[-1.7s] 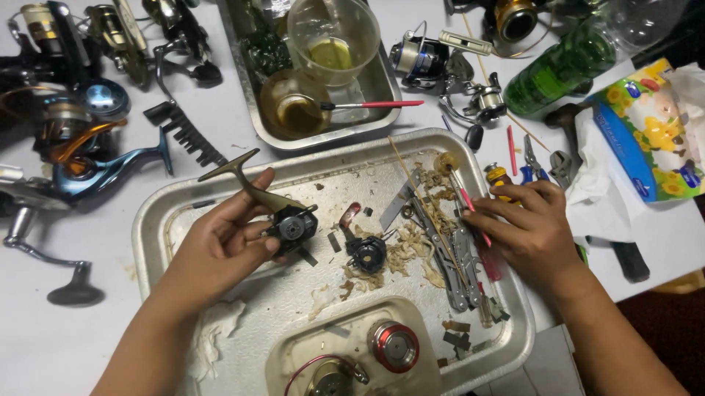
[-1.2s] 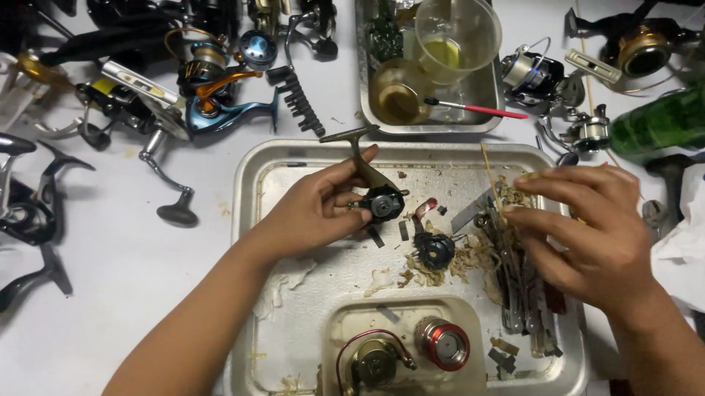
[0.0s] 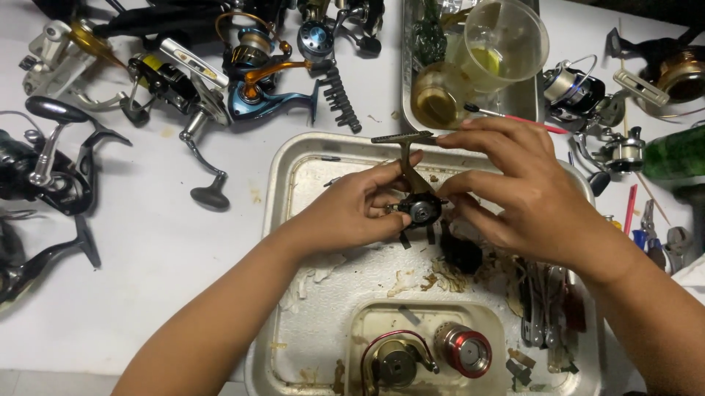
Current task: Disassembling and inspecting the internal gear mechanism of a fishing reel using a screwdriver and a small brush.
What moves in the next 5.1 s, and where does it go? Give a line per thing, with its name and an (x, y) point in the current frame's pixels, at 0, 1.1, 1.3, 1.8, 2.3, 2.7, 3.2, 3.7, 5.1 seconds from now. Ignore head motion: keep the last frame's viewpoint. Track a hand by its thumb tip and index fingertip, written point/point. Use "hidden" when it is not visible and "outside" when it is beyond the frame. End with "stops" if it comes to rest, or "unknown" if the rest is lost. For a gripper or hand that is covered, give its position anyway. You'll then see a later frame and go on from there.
gold fishing reel body: (418, 195) (410, 176) (411, 172) (404, 168) (405, 168) (404, 169) (409, 172) (413, 171) (406, 175)
gold reel side cover with black interior: (462, 254) (462, 254) (458, 253) (465, 252) (477, 248) (503, 241) (510, 201) (501, 197) (420, 198)
left hand: (410, 217)/(426, 154) (403, 201)/(406, 138) (402, 198)/(405, 137) (391, 168)/(401, 131) (392, 173)/(404, 135) (397, 180)/(408, 144) (397, 185)/(408, 138) (398, 190)/(412, 138) (403, 182)/(422, 154)
right hand: (449, 205)/(446, 192) (496, 271)/(476, 241) (485, 279)/(471, 261) (494, 273)/(481, 260) (501, 269)/(501, 262) (524, 258)/(524, 240) (532, 205)/(519, 162) (518, 218)/(502, 171) (424, 225)/(415, 174)

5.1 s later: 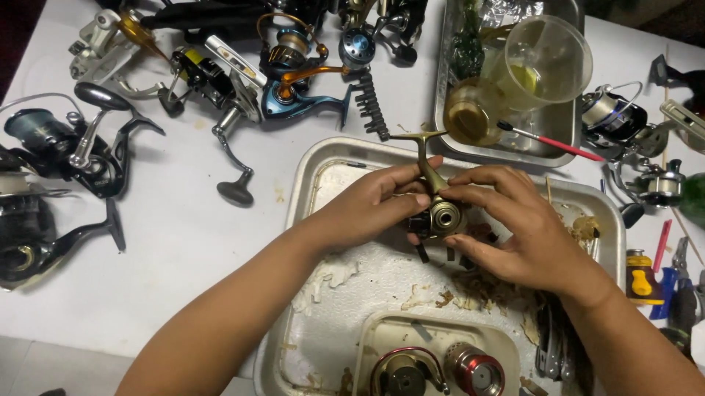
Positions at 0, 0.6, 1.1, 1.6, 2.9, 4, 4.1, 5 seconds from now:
gold fishing reel body: (433, 191) (430, 188) (438, 200) (436, 203) (442, 189) (445, 197) (446, 199) (424, 179)
gold reel side cover with black interior: (444, 215) (441, 206) (450, 211) (448, 212) (445, 205) (459, 204) (460, 207) (439, 191)
left hand: (431, 198)/(451, 171) (436, 224)/(439, 150) (441, 240)/(459, 174) (445, 234)/(465, 171) (439, 210)/(456, 165) (441, 232)/(428, 205) (443, 232)/(432, 198) (442, 220)/(432, 207)
right hand: (447, 243)/(443, 191) (444, 234)/(440, 190) (459, 229)/(452, 201) (460, 229)/(456, 202) (466, 236)/(463, 194) (455, 221)/(458, 180) (456, 223)/(458, 185) (470, 215)/(455, 154)

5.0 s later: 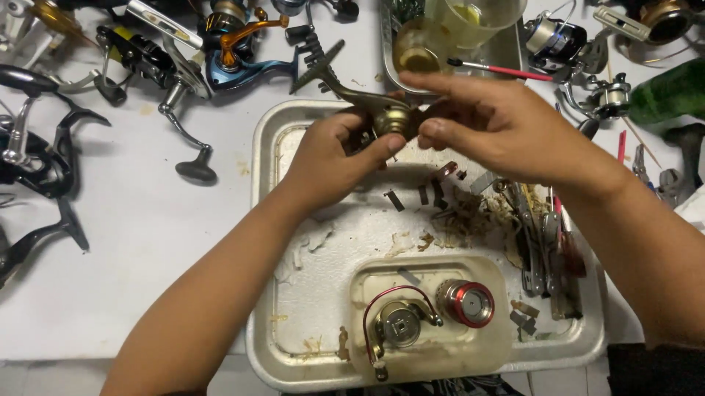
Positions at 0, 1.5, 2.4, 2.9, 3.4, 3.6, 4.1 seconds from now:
gold fishing reel body: (378, 111) (317, 114) (336, 137) (338, 142) (338, 140) (335, 134) (324, 120)
gold reel side cover with black interior: (394, 121) (334, 123) (351, 143) (352, 148) (353, 148) (349, 142) (340, 128)
tiny dark screw: hidden hidden (361, 134) (358, 137) (354, 135) (351, 126) (329, 114)
left hand: (401, 146)/(393, 143) (337, 137)/(332, 140) (357, 157)/(365, 130) (359, 165)/(367, 147) (363, 165)/(366, 147) (357, 158)/(366, 143) (346, 136)/(342, 141)
right hand: (426, 131)/(402, 77) (399, 167)/(399, 159) (370, 144)/(366, 128) (365, 144)/(364, 126) (357, 143)/(359, 129) (361, 142)/(357, 125) (391, 169)/(389, 152)

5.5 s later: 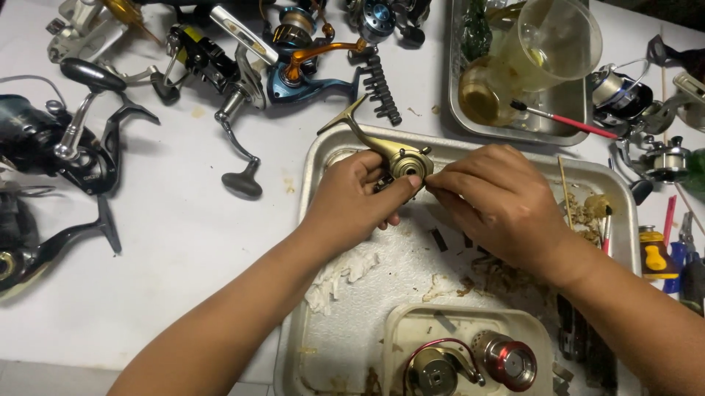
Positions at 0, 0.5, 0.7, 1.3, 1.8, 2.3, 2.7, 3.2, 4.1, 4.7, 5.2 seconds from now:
gold fishing reel body: (394, 156) (395, 156) (396, 156) (396, 159) (383, 148) (386, 145) (387, 141) (394, 156) (379, 154) stops
gold reel side cover with black interior: (410, 168) (410, 168) (410, 168) (410, 170) (395, 159) (400, 154) (400, 148) (406, 168) (388, 167) stops
tiny dark screw: (425, 151) (426, 152) (427, 152) (427, 152) (409, 140) (414, 133) (417, 139) (422, 148) (406, 147) stops
left hand: (419, 177)/(409, 180) (420, 180)/(410, 180) (421, 180)/(411, 176) (414, 182)/(409, 182) (398, 169)/(390, 170) (406, 159)/(393, 166) (404, 156)/(389, 166) (408, 174)/(386, 184) (389, 179)/(391, 170) stops
right hand: (430, 191)/(432, 180) (432, 194)/(437, 183) (433, 195)/(437, 179) (584, 179)/(592, 169) (667, 308)/(675, 274) (618, 283)/(621, 270) (608, 278)/(614, 257) (604, 268)/(606, 251) (669, 310)/(691, 271) (673, 335)/(662, 319) (616, 316)/(635, 331)

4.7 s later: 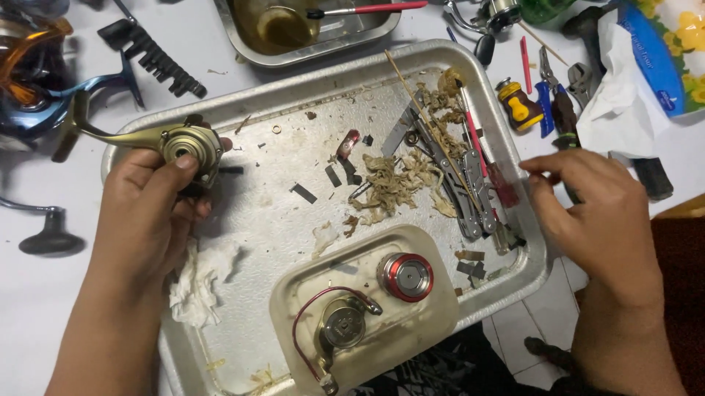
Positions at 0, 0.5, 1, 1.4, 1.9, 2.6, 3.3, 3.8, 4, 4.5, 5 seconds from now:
gold fishing reel body: (167, 141) (169, 142) (171, 143) (172, 142) (167, 144) (187, 153) (184, 161) (182, 161) (183, 160) (185, 160) (193, 163)
gold reel side cover with black interior: (188, 147) (188, 148) (191, 149) (193, 149) (190, 150) (208, 160) (204, 168) (202, 168) (202, 168) (204, 168) (210, 170)
long screwdriver with clear and red handle: (499, 218) (499, 218) (498, 218) (501, 222) (623, 151) (391, 7) (325, 89) (289, 99) (296, 99) (293, 112) (187, 158)
tiny dark screw: (195, 119) (193, 120) (199, 121) (198, 120) (197, 121) (216, 135) (209, 147) (208, 148) (209, 148) (212, 149) (218, 152)
left hand: (194, 161)/(197, 152) (194, 161)/(198, 155) (199, 160)/(202, 155) (198, 160)/(201, 154) (196, 159)/(197, 156) (218, 169)/(219, 175) (200, 171)/(222, 177) (205, 172)/(217, 187) (206, 172)/(217, 187) (212, 172)/(215, 192) (215, 172)/(224, 186)
right hand: (538, 181)/(526, 171) (500, 184)/(520, 190) (503, 227)/(514, 234) (502, 244)/(526, 248) (673, 167)/(662, 152) outside (356, 47)/(328, 68) (326, 96)/(311, 72) (318, 71)/(309, 77) (357, 94)/(323, 47) (260, 160)/(171, 114)

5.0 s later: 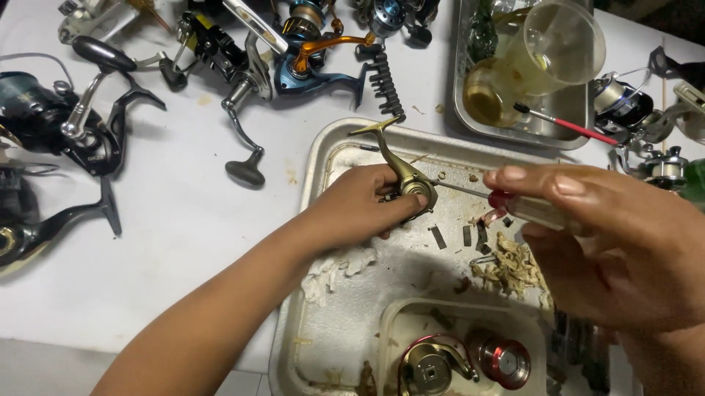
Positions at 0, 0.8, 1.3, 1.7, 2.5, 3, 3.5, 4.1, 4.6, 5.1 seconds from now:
gold fishing reel body: (408, 180) (407, 177) (395, 165) stops
gold reel side cover with black interior: (418, 192) (417, 191) (408, 174) stops
long screwdriver with clear and red handle: (502, 200) (526, 186) (549, 216) (554, 241) (542, 244) (542, 248) (540, 249) (537, 242) (537, 251) (542, 249)
tiny dark screw: (434, 183) (434, 181) (423, 164) (427, 160) stops
left hand: (428, 197)/(414, 208) (429, 197)/(408, 210) (420, 186)/(419, 182) (422, 188)/(407, 194) (418, 184)/(410, 183) (418, 187)/(410, 182) (419, 188)/(411, 186) (416, 188)/(406, 188) (417, 187)/(413, 179) (421, 186)/(413, 181)
right hand: (529, 223)/(561, 181) (539, 194)/(576, 176) (558, 246)/(596, 207) (546, 266)/(575, 235) (531, 272)/(555, 233) (550, 271)/(555, 236) (539, 265)/(557, 253) (537, 255)/(547, 231) (530, 260)/(552, 253) (536, 260)/(548, 239)

